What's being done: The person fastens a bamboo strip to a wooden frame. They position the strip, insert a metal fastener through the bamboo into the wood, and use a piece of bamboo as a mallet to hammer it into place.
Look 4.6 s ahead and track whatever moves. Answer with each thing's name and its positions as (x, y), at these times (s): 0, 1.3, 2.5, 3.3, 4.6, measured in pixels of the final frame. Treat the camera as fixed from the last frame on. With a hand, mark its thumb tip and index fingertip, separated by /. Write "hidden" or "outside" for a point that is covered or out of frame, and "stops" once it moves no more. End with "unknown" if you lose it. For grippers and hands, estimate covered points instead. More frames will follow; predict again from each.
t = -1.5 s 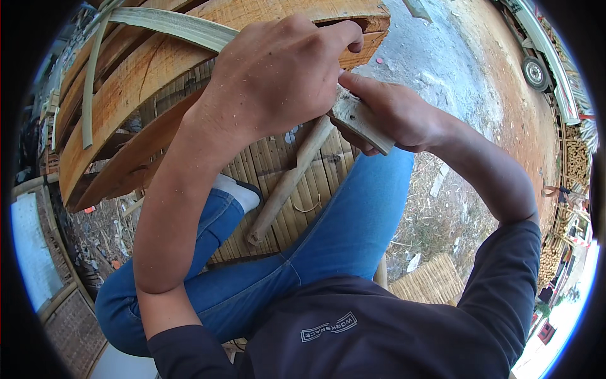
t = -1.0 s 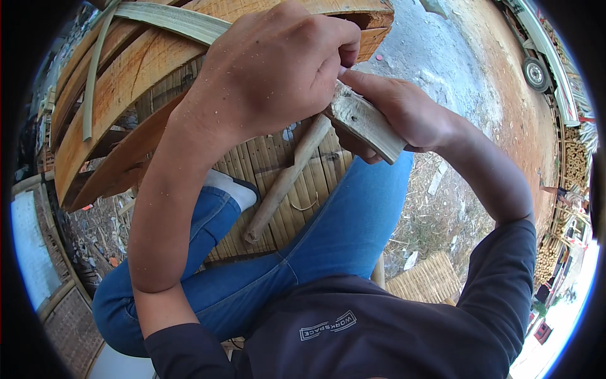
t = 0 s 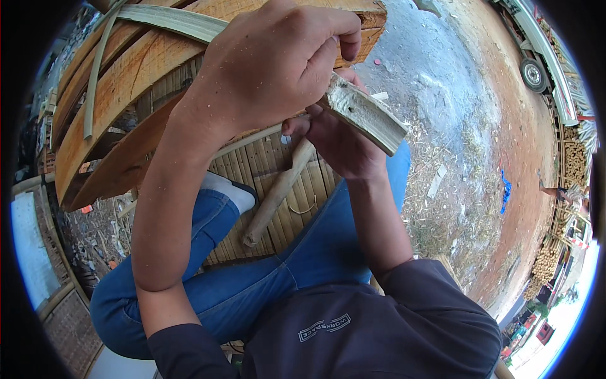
split bamboo strip with attached cross piece: (206, 28) (208, 25) (211, 26) (211, 1) outside
thick bamboo tube mallet: (284, 184) (284, 184) (284, 184) (284, 184) (307, 189)
left hand: (326, 34)/(340, 49) (330, 37)/(341, 44) (329, 38)/(337, 50) outside outside
right hand: (370, 109)/(319, 75) (329, 127)/(306, 117) (321, 129)/(303, 120) (293, 185)/(299, 182) (287, 178)/(291, 178)

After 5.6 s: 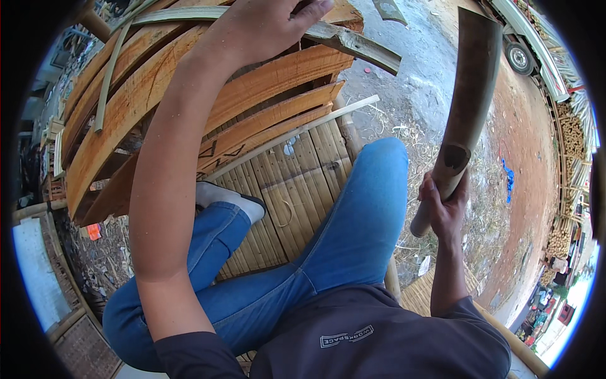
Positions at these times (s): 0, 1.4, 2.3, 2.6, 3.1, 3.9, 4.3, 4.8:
split bamboo strip with attached cross piece: (214, 13) outside outside outside outside (197, 2) outside (337, 3)
thick bamboo tube mallet: (458, 142) (379, 18) (470, 19) (462, 72) (490, 109) (477, 123) (523, 105) (464, 117)
left hand: (323, 3)/(299, 13) outside outside outside outside outside outside outside
right hand: (425, 179)/(443, 159) outside (448, 44)/(457, 29) (458, 144)/(480, 98) (495, 201)/(508, 146) (495, 198)/(518, 137) (503, 186)/(528, 134) (470, 185)/(487, 126)

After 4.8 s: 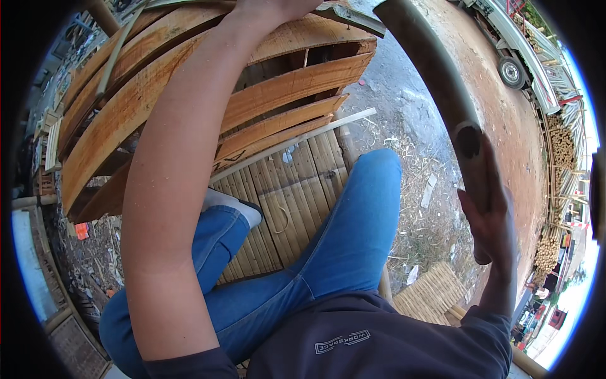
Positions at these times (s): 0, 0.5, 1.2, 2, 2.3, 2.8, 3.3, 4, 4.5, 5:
split bamboo strip with attached cross piece: (352, 17) (356, 14) (355, 14) (352, 15) (354, 15) (346, 15) (352, 15) outside outside outside
thick bamboo tube mallet: (464, 133) (506, 118) (514, 111) (470, 115) (517, 112) (450, 124) (483, 110) (439, 143) (486, 125) (460, 128)
left hand: outside outside outside outside outside outside outside/(296, 1) outside/(294, 1) outside/(286, 1) outside
right hand: (465, 194)/(483, 140) (484, 181)/(514, 138) (485, 174)/(517, 134) (467, 177)/(489, 123) (485, 170)/(514, 122) (451, 188)/(471, 135) (473, 177)/(498, 123) (425, 222)/(442, 148) (453, 183)/(496, 133) (437, 191)/(469, 140)

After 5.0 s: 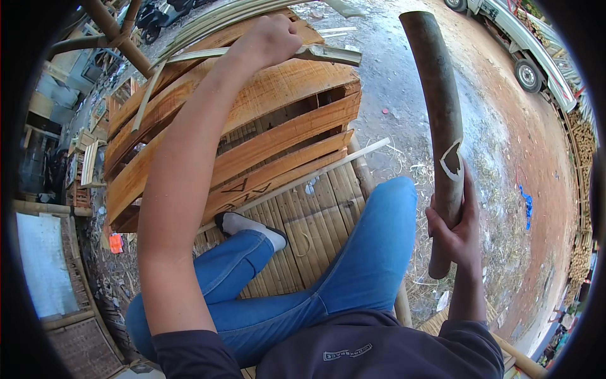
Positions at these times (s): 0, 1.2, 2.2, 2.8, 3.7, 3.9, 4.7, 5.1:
split bamboo strip with attached cross piece: (220, 52) (212, 83) (232, 78) (233, 75) (233, 75) (233, 74) (234, 75) (227, 77)
thick bamboo tube mallet: (448, 147) (436, 156) (463, 126) (458, 127) (454, 124) (450, 122) (471, 112) (464, 117)
left hand: (293, 42)/(287, 48) (322, 51)/(292, 51) (295, 49)/(290, 53) (298, 32)/(297, 29) (337, 50)/(295, 22) (332, 52)/(291, 23) (324, 56)/(286, 26) (326, 43)/(317, 43)
right hand: (430, 210)/(459, 157) (424, 209)/(448, 162) (461, 179)/(483, 128) (452, 183)/(473, 129) (457, 180)/(473, 125) (459, 176)/(475, 124) (465, 162)/(488, 114) (456, 167)/(477, 121)

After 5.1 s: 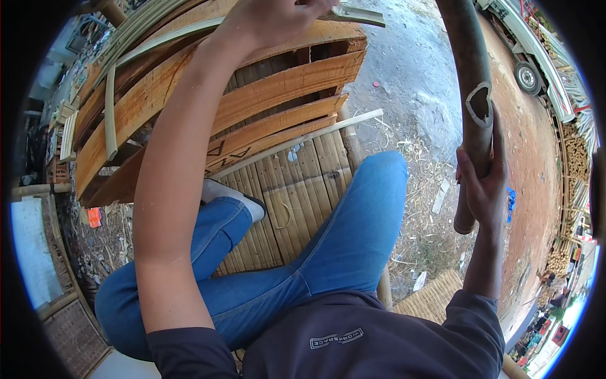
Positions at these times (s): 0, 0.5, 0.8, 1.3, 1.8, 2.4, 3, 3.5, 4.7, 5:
split bamboo strip with attached cross piece: (213, 24) (196, 3) (193, 0) (195, 4) (204, 6) (213, 23) (211, 22) (171, 37) (173, 37) (170, 24)
thick bamboo tube mallet: (476, 99) (460, 107) (433, 125) (415, 122) (414, 127) (416, 141) (425, 131) (445, 122) (321, 176) (346, 178)
left hand: outside outside outside outside outside (328, 26)/(331, 2) (335, 20)/outside (342, 23)/outside (346, 28)/(338, 14) (363, 10)/outside
right hand: (462, 150)/(489, 106) (443, 158)/(468, 115) (422, 184)/(446, 138) (412, 186)/(421, 131) (406, 192)/(425, 136) (410, 199)/(433, 148) (426, 179)/(444, 134) (440, 159)/(458, 115) (372, 206)/(348, 162) (384, 222)/(367, 175)

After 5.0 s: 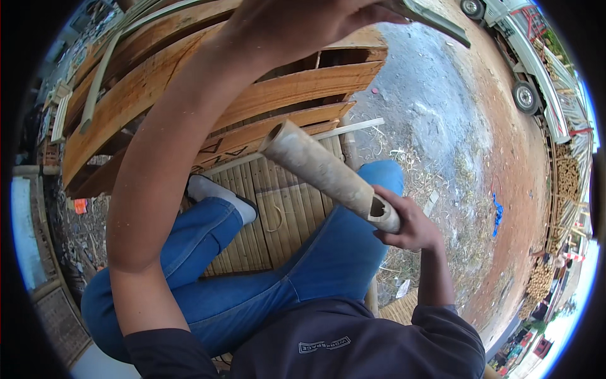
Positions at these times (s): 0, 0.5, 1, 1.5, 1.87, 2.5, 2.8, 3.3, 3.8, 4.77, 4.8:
split bamboo strip with attached cross piece: (185, 4) outside outside (241, 12) (250, 20) (233, 21) (233, 21) (244, 23) (262, 18) stops
thick bamboo tube mallet: (346, 188) (403, 157) (404, 131) (374, 140) (345, 154) (319, 167) (343, 165) (440, 189) (441, 181) (473, 193) (481, 195)
left hand: (395, 21)/outside (398, 4)/outside (393, 12)/outside (361, 46)/(368, 18) (361, 55)/(368, 28) (359, 16)/(340, 20) (348, 16)/(337, 15) (343, 11)/outside (366, 12)/(355, 3) (352, 11)/(343, 1) (351, 10)/outside
right hand: (380, 235)/(368, 186) (388, 207)/(405, 158) (384, 178)/(402, 128) (359, 151)/(369, 130) (326, 164)/(347, 149) (302, 168)/(308, 165) (335, 157)/(345, 152) (459, 213)/(445, 164) (451, 202)/(443, 164) (469, 204)/(459, 165) (479, 201)/(467, 160)

